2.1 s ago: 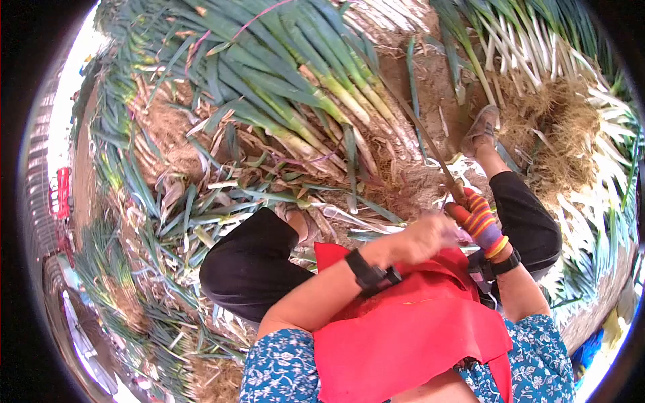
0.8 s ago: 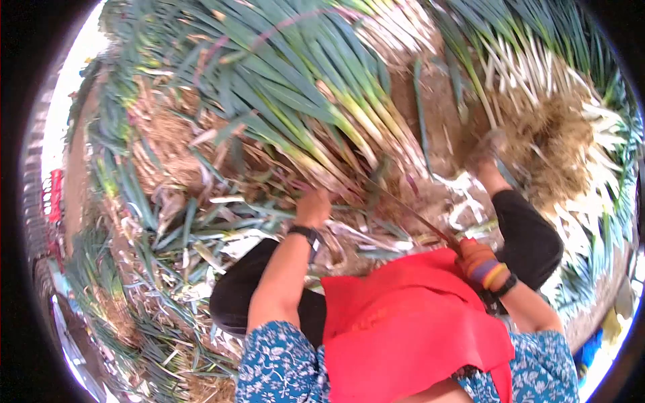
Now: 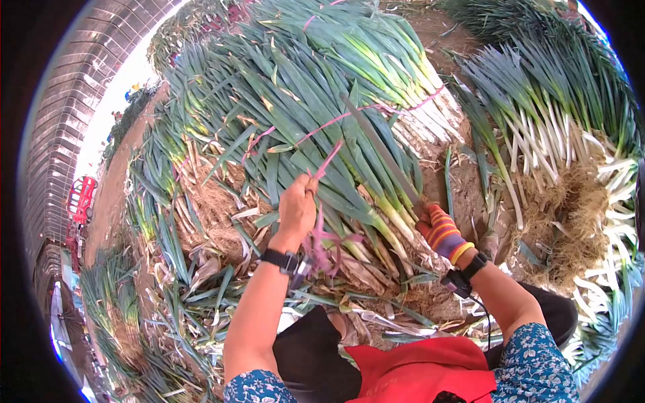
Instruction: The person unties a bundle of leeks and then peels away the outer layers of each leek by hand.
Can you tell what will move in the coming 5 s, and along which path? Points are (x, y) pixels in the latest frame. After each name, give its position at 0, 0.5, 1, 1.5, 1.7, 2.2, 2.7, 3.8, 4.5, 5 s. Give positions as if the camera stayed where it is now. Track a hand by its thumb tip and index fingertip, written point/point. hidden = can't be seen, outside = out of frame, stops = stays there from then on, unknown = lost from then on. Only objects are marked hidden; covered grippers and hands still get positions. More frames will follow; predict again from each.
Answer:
long knife with red handle: (388, 161) (350, 178) (319, 192) (314, 187) (310, 173) (301, 169) (354, 174) (457, 186) stops
pink plastic ties: (317, 222) (324, 178) (258, 254) (232, 251) (257, 195) (259, 182) (247, 215) (408, 301) (543, 324) outside
left hand: (316, 183)/(312, 187) (316, 145)/(313, 143) (244, 258)/(244, 259) (212, 224)/(212, 221) (244, 168)/(240, 163) (250, 165)/(250, 166) (238, 199)/(240, 199) outside (520, 351)/(520, 344) (449, 275)/(447, 275)
right hand: (418, 226)/(425, 212) (424, 245)/(428, 234) (369, 247)/(369, 229) (342, 237)/(342, 218) (338, 222)/(341, 203) (327, 200)/(327, 187) (416, 240)/(409, 236) (406, 398)/(393, 382) (576, 354)/(574, 356) (580, 380)/(590, 374)

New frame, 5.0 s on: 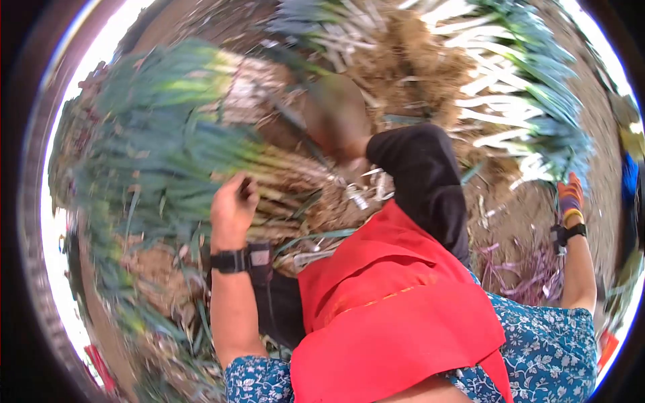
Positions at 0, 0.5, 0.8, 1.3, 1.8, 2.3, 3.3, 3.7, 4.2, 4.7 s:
thick leek with broad leaves: hidden (218, 157) (223, 150) (173, 162) (127, 219) (143, 282) (162, 270) (153, 264) (141, 251) (162, 301)
left hand: (238, 176)/(240, 177) (197, 216)/(202, 216) (214, 212)/(222, 217) (224, 197)/(232, 199) (242, 234)/(240, 221) (176, 250)/(169, 236) (183, 257)/(176, 247) (172, 244)/(171, 238) (261, 258)/(252, 236) (185, 261)/(186, 259)
right hand: (558, 182)/(566, 170) (296, 170)/(292, 155) (287, 168)/(294, 149) (279, 197)/(281, 192) (262, 234)/(265, 215) (238, 263)/(228, 234) (304, 227)/(282, 203) (276, 251)/(274, 234) (262, 223)/(254, 209) (256, 246)/(231, 225)

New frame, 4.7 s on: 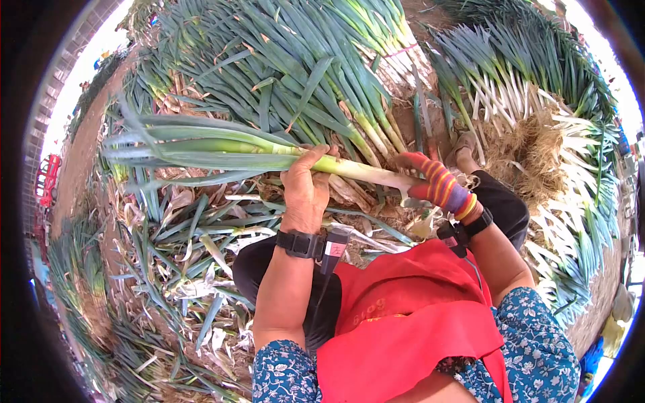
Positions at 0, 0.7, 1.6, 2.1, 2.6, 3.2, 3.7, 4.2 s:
thick leek with broad leaves: (292, 159) (289, 148) (307, 154) (321, 150) (321, 154) (314, 155) (248, 199) (250, 202)
left hand: (317, 146)/(314, 146) (315, 141)/(320, 137) (338, 149)/(340, 147) (350, 149)/(353, 142) (347, 150)/(347, 141) (343, 152)/(337, 141) (255, 177)/(256, 181) (260, 181)/(259, 183)
right hand: (406, 194)/(400, 158) (375, 178)/(376, 167) (361, 179)/(363, 167) (378, 172)/(378, 157) (391, 171)/(393, 162) (405, 156)/(397, 151) (405, 227)/(397, 218) (420, 222)/(423, 219)

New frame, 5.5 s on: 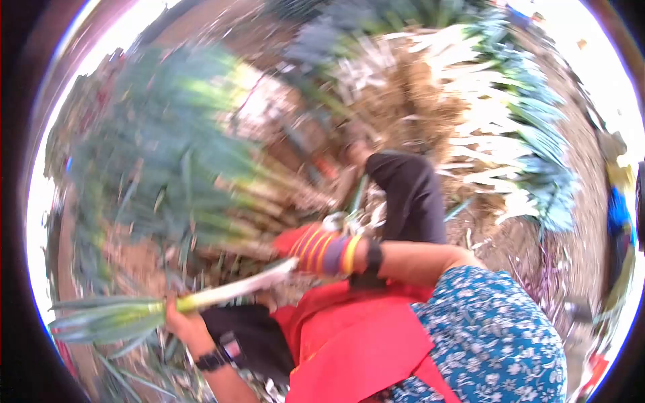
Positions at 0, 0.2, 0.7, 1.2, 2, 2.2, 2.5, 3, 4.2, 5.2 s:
thick leek with broad leaves: (176, 304) (235, 209) (486, 68) hidden hidden hidden hidden hidden hidden hidden
leek with long pale green leaves: hidden hidden hidden (214, 158) (185, 204) (182, 219) (170, 233) (182, 226) hidden (171, 343)
slender leek with white stalk: hidden hidden hidden hidden hidden hidden hidden hidden (237, 176) (201, 222)
left hand: (172, 292)/(168, 288) (267, 217)/(247, 191) (195, 218)/(198, 216) (213, 226)/(217, 226) (189, 219)/(190, 218) (186, 235)/(186, 232) (171, 254)/(169, 244) (187, 257)/(187, 248) (200, 246)/(206, 243) (182, 244)/(179, 231)
right hand: (300, 261)/(285, 243) (312, 258)/(310, 242) (452, 78)/(457, 73) (288, 194)/(292, 178) (261, 250)/(262, 249) (253, 264)/(255, 255) (243, 280)/(248, 274) (159, 243)/(158, 234) (277, 194)/(280, 179) (191, 243)/(188, 228)

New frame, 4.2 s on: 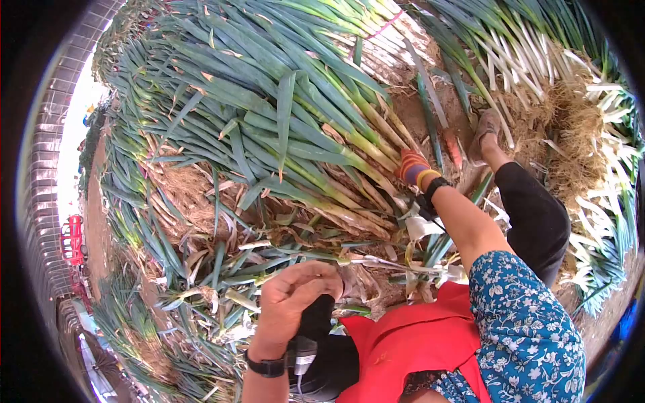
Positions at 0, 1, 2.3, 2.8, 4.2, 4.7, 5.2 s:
slender leek with white stalk: (348, 126) (293, 197) (264, 167) (284, 187) (199, 297) (235, 263) (252, 269)
left hand: (318, 281)/(324, 270) (297, 300)/(287, 266) (348, 314)/(346, 299) (262, 309)/(279, 297) (179, 312)/(197, 323) (236, 258)/(238, 258) (248, 277)/(248, 274)
right hand: (395, 170)/(402, 150) (319, 305)/(308, 263) (357, 324)/(353, 287) (373, 316)/(371, 293) (461, 272)/(463, 264) (365, 265)/(361, 231) (355, 306)/(348, 288)

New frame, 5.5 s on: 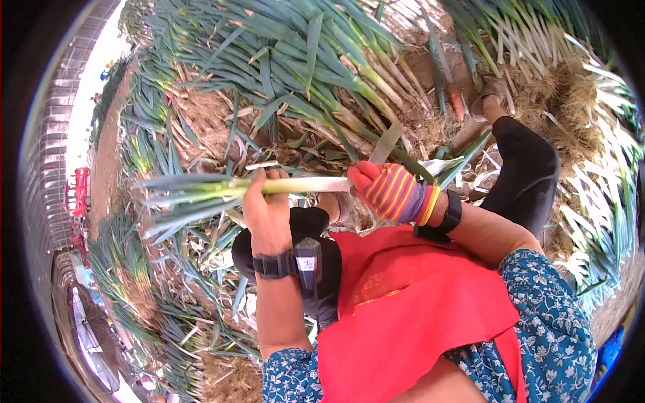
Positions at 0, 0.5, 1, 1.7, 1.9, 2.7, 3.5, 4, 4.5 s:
slender leek with white stalk: (257, 186) (279, 210) (272, 186) (280, 174) (271, 176) (272, 170) stops
leek with withered yellow leaves: hidden hidden hidden hidden hidden (300, 88) (328, 72) (256, 138) (311, 126)
left hand: (260, 168)/(260, 169) (285, 191)/(282, 189) (273, 168)/(273, 168) (272, 158)/(271, 160) (263, 162)/(263, 162) (337, 104)/(334, 102) (402, 136)/(384, 112) (374, 185)/(366, 150) (396, 204)/(390, 179)
right hand: (361, 190)/(354, 172) (420, 194)/(421, 185) (377, 174)/(375, 168) (395, 134)/(392, 135) (417, 158)/(422, 149) (381, 120)/(383, 104) (407, 59)/(402, 62) (447, 157)/(451, 134) (372, 122)/(372, 125)

